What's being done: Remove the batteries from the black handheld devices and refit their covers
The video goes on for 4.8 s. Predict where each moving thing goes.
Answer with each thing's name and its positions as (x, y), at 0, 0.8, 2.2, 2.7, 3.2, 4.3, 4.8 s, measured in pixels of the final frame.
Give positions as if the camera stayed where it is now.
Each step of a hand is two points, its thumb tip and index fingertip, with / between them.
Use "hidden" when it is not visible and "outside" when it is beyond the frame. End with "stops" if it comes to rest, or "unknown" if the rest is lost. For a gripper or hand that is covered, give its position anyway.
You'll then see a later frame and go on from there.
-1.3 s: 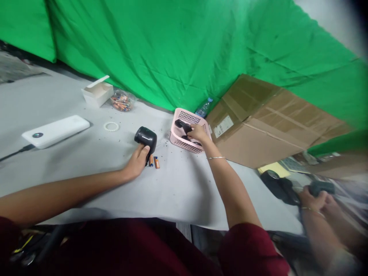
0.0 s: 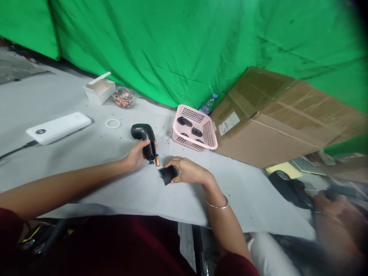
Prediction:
black handheld lint remover: (145, 137) (154, 137) hidden (259, 166) (254, 174) stops
black handheld lint remover: hidden (169, 111) (170, 120) (166, 121) (148, 124) (147, 137) (151, 141)
black battery cover: (168, 174) (162, 152) hidden hidden hidden hidden hidden
black battery cover: (185, 134) (185, 134) (185, 134) (185, 134) (185, 133) hidden (165, 156)
left hand: (149, 139)/(154, 141) (159, 153)/(161, 146) (170, 131)/(166, 117) (158, 126)/(157, 125) (145, 138)/(153, 131) (142, 126)/(160, 137) (149, 137)/(159, 145)
right hand: (172, 182)/(164, 170) (159, 157)/(164, 149) unknown

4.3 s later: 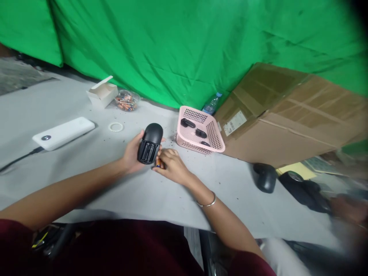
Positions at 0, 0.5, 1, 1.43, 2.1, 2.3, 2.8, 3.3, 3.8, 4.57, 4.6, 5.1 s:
black handheld lint remover: (151, 143) (154, 147) (153, 147) (148, 144) (152, 147) (153, 148) (153, 147) (155, 146) (155, 145) (157, 142) (155, 140) (145, 138)
orange and blue AA battery: (159, 163) (152, 162) (151, 159) (147, 153) (151, 157) (152, 158) (153, 158) hidden hidden hidden hidden hidden
orange and blue AA battery: (163, 166) (162, 164) (161, 163) (160, 162) (164, 158) (159, 159) (156, 159) (155, 160) (155, 159) (153, 159) (152, 157) (135, 151)
left hand: (145, 130)/(163, 140) (153, 141)/(163, 148) (148, 141)/(163, 151) (144, 136)/(157, 143) (151, 140)/(159, 153) (154, 141)/(157, 155) (152, 141)/(156, 156) (156, 144)/(164, 151) (157, 145)/(161, 148) (159, 145)/(164, 145) (158, 143)/(163, 144) (142, 133)/(148, 145)
right hand: (152, 169)/(155, 160) (150, 174)/(151, 166) (152, 168)/(149, 167) (159, 163)/(157, 151) (166, 157)/(164, 153) (162, 159)/(162, 155) (161, 156)/(158, 156) (161, 159)/(158, 157) (160, 160)/(154, 158) (164, 162)/(158, 161) stops

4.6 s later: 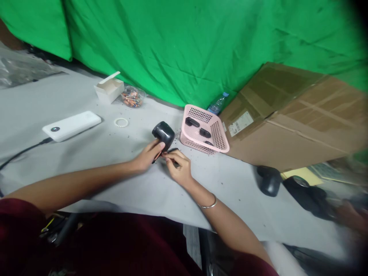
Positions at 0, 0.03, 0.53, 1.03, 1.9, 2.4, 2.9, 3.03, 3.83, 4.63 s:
black handheld lint remover: (163, 137) (162, 136) (151, 132) (158, 140) (157, 145) (160, 144) (160, 143) (160, 143) (158, 142) (154, 136)
orange and blue AA battery: (158, 155) (157, 153) (140, 147) (155, 153) (156, 154) (157, 155) (157, 153) (156, 155) (157, 156) (162, 151)
left hand: (164, 142)/(168, 142) (163, 139)/(168, 141) (147, 129)/(153, 141) (152, 130)/(170, 141) (156, 135)/(169, 145) (159, 138)/(168, 144) (157, 139)/(167, 146) (158, 139)/(166, 146) (156, 137)/(163, 146) (152, 135)/(159, 142)
right hand: (168, 159)/(162, 158) (168, 159)/(162, 157) (167, 160)/(162, 157) (166, 160)/(161, 160) (170, 156)/(165, 153) (155, 162)/(154, 158) (155, 162)/(151, 157) (157, 161)/(152, 158) (158, 162)/(153, 155) (167, 152)/(164, 148)

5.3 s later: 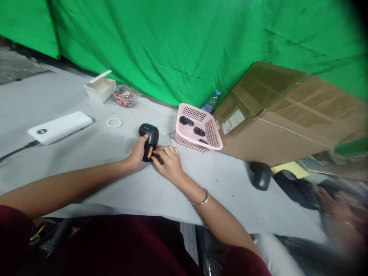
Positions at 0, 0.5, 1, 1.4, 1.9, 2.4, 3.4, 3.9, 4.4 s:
black battery cover: (159, 159) (159, 159) (159, 159) (159, 159) (159, 159) (167, 153) (161, 151) stops
orange and blue AA battery: (150, 152) (150, 152) (152, 149) (158, 145) (157, 149) (159, 154) hidden hidden hidden
left hand: (146, 135)/(158, 144) (148, 134)/(156, 143) (147, 134)/(158, 142) (141, 130)/(154, 133) (141, 130)/(159, 135) (144, 132)/(161, 139) (147, 133)/(159, 137) (155, 143)/(162, 142) (157, 146)/(163, 143)
right hand: (153, 157)/(152, 153) (152, 158)/(150, 151) (153, 158)/(149, 159) (158, 154)/(153, 150) (156, 154)/(155, 153) (166, 155)/(166, 146) (159, 155)/(166, 141) (161, 152)/(169, 141) (162, 154)/(167, 145)

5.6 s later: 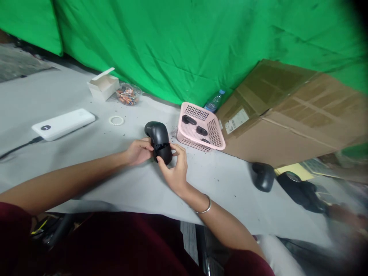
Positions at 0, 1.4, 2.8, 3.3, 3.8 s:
black handheld lint remover: (159, 138) (158, 133) (182, 174) (186, 178) (176, 161)
black battery cover: (164, 154) (166, 168) hidden hidden hidden
left hand: (152, 149)/(163, 143) (156, 143)/(165, 138) (168, 186)/(177, 141) (166, 181)/(165, 159) (168, 177)/(174, 147)
right hand: (161, 157)/(170, 144) (163, 156)/(162, 150) (163, 173)/(161, 159) (165, 169)/(164, 153) unknown

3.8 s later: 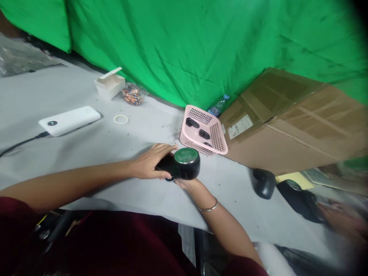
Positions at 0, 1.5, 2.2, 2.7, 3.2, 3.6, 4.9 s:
black handheld lint remover: (180, 164) (161, 136) (161, 137) (169, 149) (169, 153) (173, 154) (183, 152)
black battery cover: hidden (171, 149) (168, 152) (168, 166) (166, 170) hidden hidden
left hand: (172, 179)/(179, 150) (169, 153)/(169, 144) (167, 152)/(168, 144) (165, 169)/(174, 159) (164, 173)/(173, 165) (172, 173)/(176, 161) unknown

